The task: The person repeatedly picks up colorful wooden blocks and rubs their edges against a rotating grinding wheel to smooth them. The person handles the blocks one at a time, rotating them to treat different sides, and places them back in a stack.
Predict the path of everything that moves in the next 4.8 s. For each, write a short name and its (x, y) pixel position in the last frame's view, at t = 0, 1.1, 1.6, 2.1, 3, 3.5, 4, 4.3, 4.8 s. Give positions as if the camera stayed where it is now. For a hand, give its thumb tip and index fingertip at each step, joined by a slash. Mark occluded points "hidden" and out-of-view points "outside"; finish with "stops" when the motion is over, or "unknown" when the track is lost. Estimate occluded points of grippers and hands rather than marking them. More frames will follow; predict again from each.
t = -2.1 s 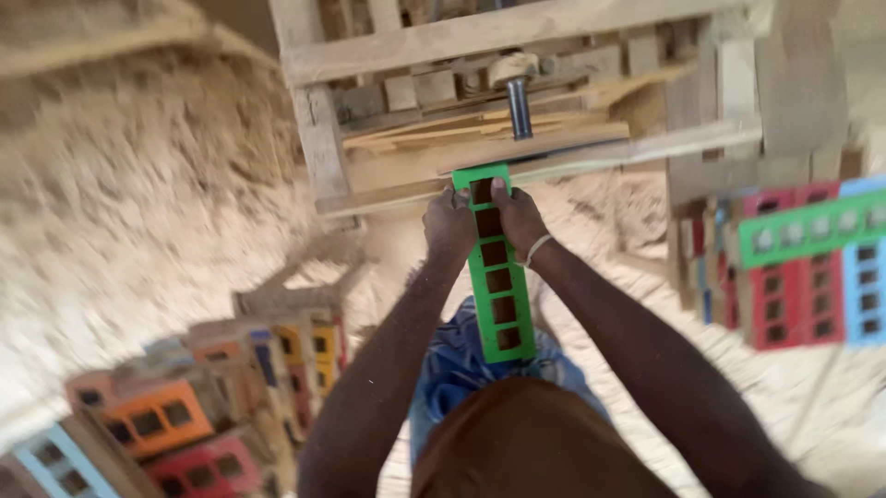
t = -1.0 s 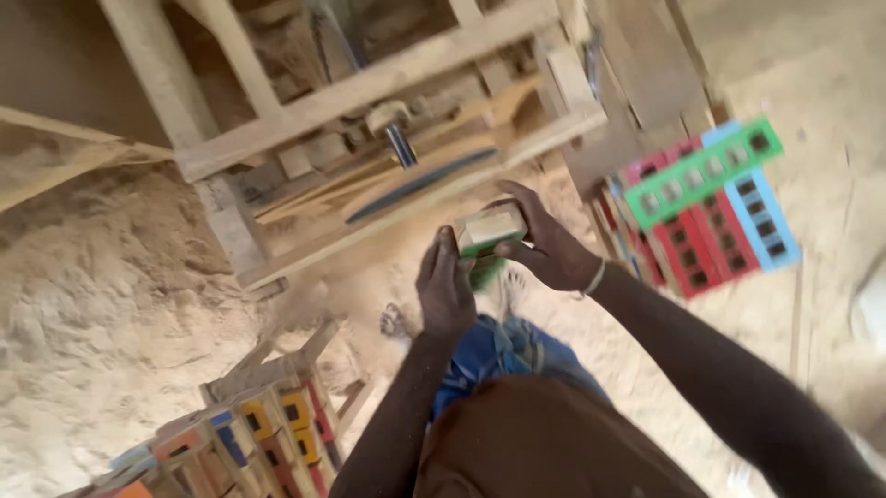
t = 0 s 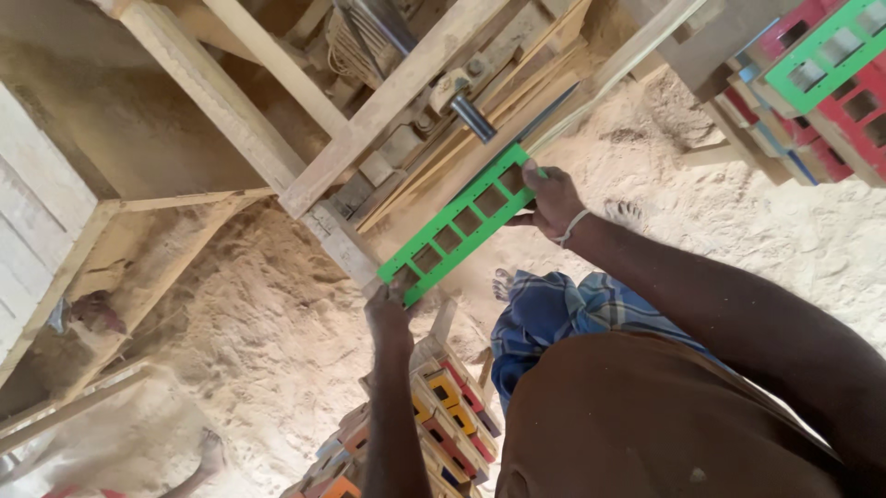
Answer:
green wooden block with square holes: (458, 225) (597, 188) (438, 229) (515, 152) outside outside (885, 65) (856, 81) (856, 81)
light blue wooden block with square holes: outside outside outside outside outside outside outside outside (494, 292)
left hand: (395, 282)/(403, 273) (494, 262)/(462, 245) (381, 277)/(386, 268) (454, 231)/(448, 209) (619, 255)/(598, 241) (522, 365)/(501, 355) outside outside (528, 321)/(497, 312)
right hand: (521, 153)/(509, 167) (682, 105)/(653, 88) (500, 146)/(501, 140) (577, 68)/(570, 67) (879, 70)/(862, 98) (879, 71)/outside (602, 248)/(602, 222) (690, 352)/(637, 301) (507, 298)/(470, 269)

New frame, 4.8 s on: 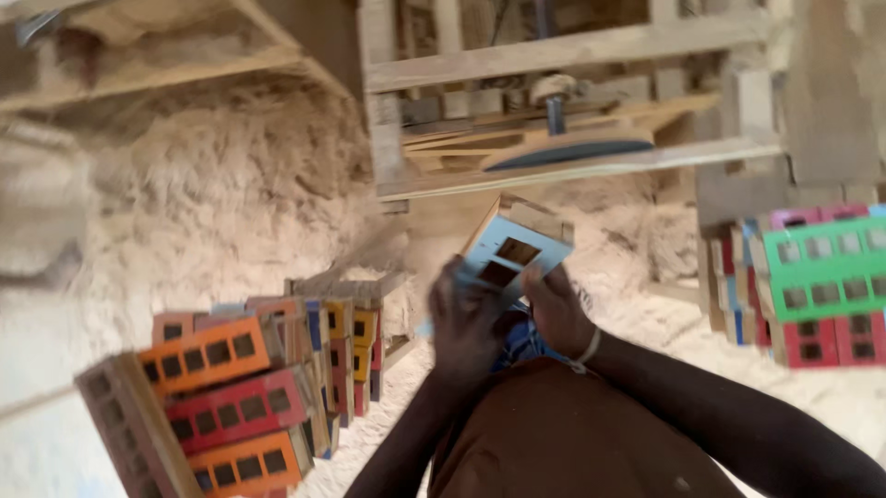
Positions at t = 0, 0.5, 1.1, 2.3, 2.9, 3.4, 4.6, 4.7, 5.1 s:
light blue wooden block with square holes: (504, 266) (532, 256) (553, 246) (450, 198) (482, 195) (526, 192) (651, 238) (639, 245) (576, 273)
left hand: (504, 310)/(490, 285) (506, 205)/(508, 202) (529, 193)/(526, 194) (371, 219)/(381, 219) (401, 216)/(408, 221) (446, 213)/(449, 215) (529, 263)/(521, 225) (523, 272)/(514, 231) (540, 297)/(533, 265)
right hand: (522, 270)/(503, 234) (537, 181)/(521, 199) (552, 161)/(533, 183) (534, 176)/(517, 191) (566, 170)/(550, 186) (611, 168)/(595, 183) (760, 239)/(729, 206) (747, 243)/(714, 212) (587, 291)/(615, 240)

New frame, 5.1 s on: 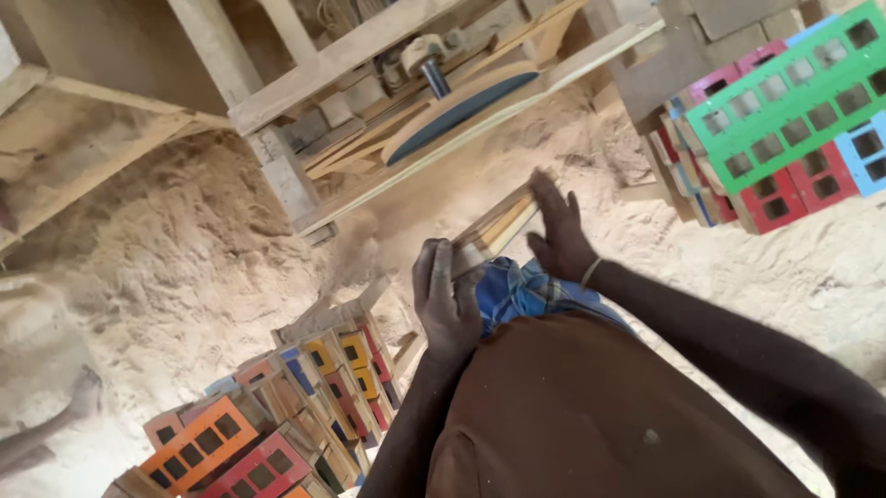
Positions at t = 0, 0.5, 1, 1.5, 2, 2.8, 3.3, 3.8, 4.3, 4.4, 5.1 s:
light blue wooden block with square holes: (494, 232) (460, 223) (409, 180) (500, 126) (539, 146) (481, 221) (556, 179) (502, 190) (373, 200) (376, 200) (464, 156)
left hand: (469, 271)/(446, 244) (393, 277)/(376, 253) (342, 215)/(349, 209) (430, 164)/(427, 170) (466, 184)/(450, 161) (440, 171)/(438, 173) (511, 124)/(510, 137) (461, 218)/(440, 192) (306, 244)/(317, 242) (311, 247)/(321, 242) (395, 203)/(400, 201)
right hand: (532, 236)/(536, 177) (548, 201)/(573, 156) (483, 125)/(474, 140) (546, 101)/(565, 86) (593, 112)/(624, 63) (458, 139)/(456, 164) (532, 91)/(525, 113) (531, 184)/(533, 144) (441, 149)/(428, 164) (445, 147)/(432, 164) (544, 93)/(526, 111)

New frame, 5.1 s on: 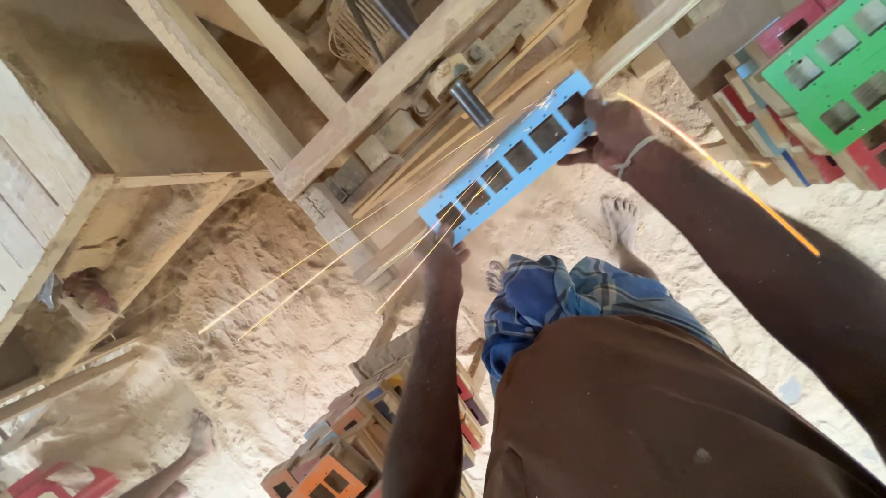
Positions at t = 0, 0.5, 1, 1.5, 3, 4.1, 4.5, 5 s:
light blue wooden block with square holes: (508, 163) (578, 97) (470, 200) (486, 161) hidden (870, 155) stops
dark red wooden block with square holes: outside outside outside outside outside (464, 350) (467, 276) (466, 248)
left hand: (446, 225)/(449, 220) (508, 167)/(510, 167) (401, 258)/(411, 262) (415, 231)/(423, 226) (577, 340)/(565, 322) (482, 255)/(464, 233) (460, 201)/(461, 201) (496, 174)/(491, 176)
right hand: (585, 81)/(567, 102) (649, 29)/(636, 36) (542, 139)/(540, 124) (553, 91)/(549, 90) (701, 184)/(713, 147) (503, 230)/(484, 214) (467, 173)/(475, 197) (499, 144)/(497, 167)

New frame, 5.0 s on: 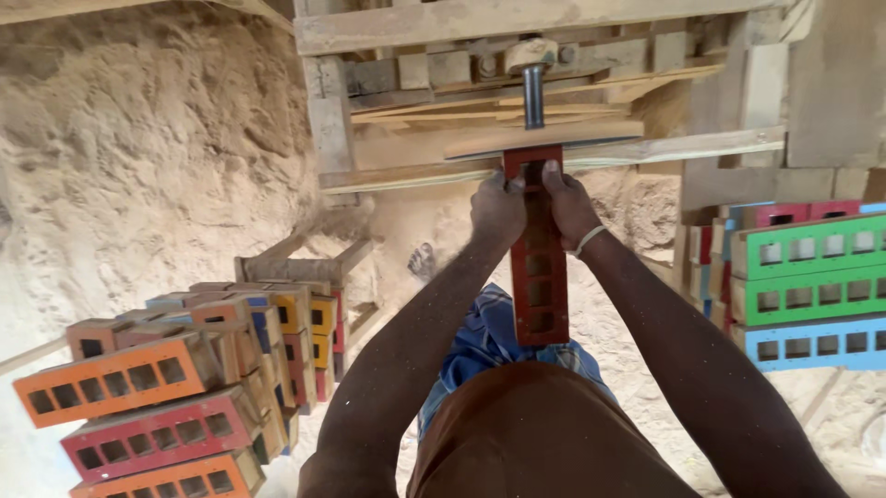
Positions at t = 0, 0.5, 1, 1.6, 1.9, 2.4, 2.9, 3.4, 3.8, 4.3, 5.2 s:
dark red wooden block with square holes: (537, 245) (651, 278) (470, 235) (466, 196) (565, 184) (776, 183) (830, 337) (596, 305) (601, 343) (520, 273) (640, 240)
left hand: (520, 178)/(510, 176) (580, 174)/(564, 182) (358, 238)/(347, 230) (351, 198)/(360, 196) (419, 193)/(424, 192) (534, 172)/(536, 172) (490, 250)/(489, 219) (456, 287)/(457, 261) (497, 288)/(499, 261) (471, 192)/(474, 188) (571, 166)/(561, 167)
right hand: (547, 155)/(523, 172) (611, 159)/(589, 162) (545, 184)/(529, 181) (543, 160)/(519, 168) (622, 154)/(592, 161) (755, 137)/(721, 143) (735, 239)/(717, 209) (601, 244)/(635, 205) (525, 308)/(556, 252) (515, 175)/(498, 184) (611, 147)/(584, 167)

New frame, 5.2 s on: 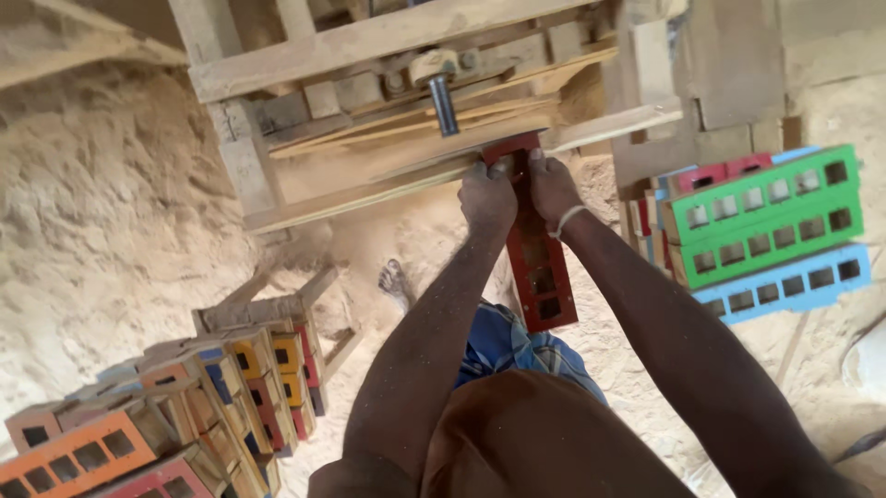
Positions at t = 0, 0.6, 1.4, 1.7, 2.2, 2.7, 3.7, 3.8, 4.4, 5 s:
dark red wooden block with square holes: (532, 232) (430, 242) (406, 195) (481, 175) (562, 152) (495, 219) (412, 189) (438, 181) (630, 156) (806, 225)
left hand: (500, 163)/(493, 165) (354, 268)/(319, 247) (320, 219)/(326, 217) (395, 201)/(397, 199) (468, 187)/(466, 180) (392, 253)/(366, 224) (322, 214)/(318, 206) (341, 208)/(330, 198) (504, 198)/(498, 208) (426, 320)/(413, 297)
right hand: (531, 139)/(512, 162) (493, 218)/(491, 198) (498, 164)/(479, 166) (577, 143)/(549, 153) (669, 121)/(637, 122) (602, 228)/(598, 174) (501, 147)/(500, 142) (497, 161)/(510, 149) (726, 141)/(737, 133) (772, 195)/(808, 177)

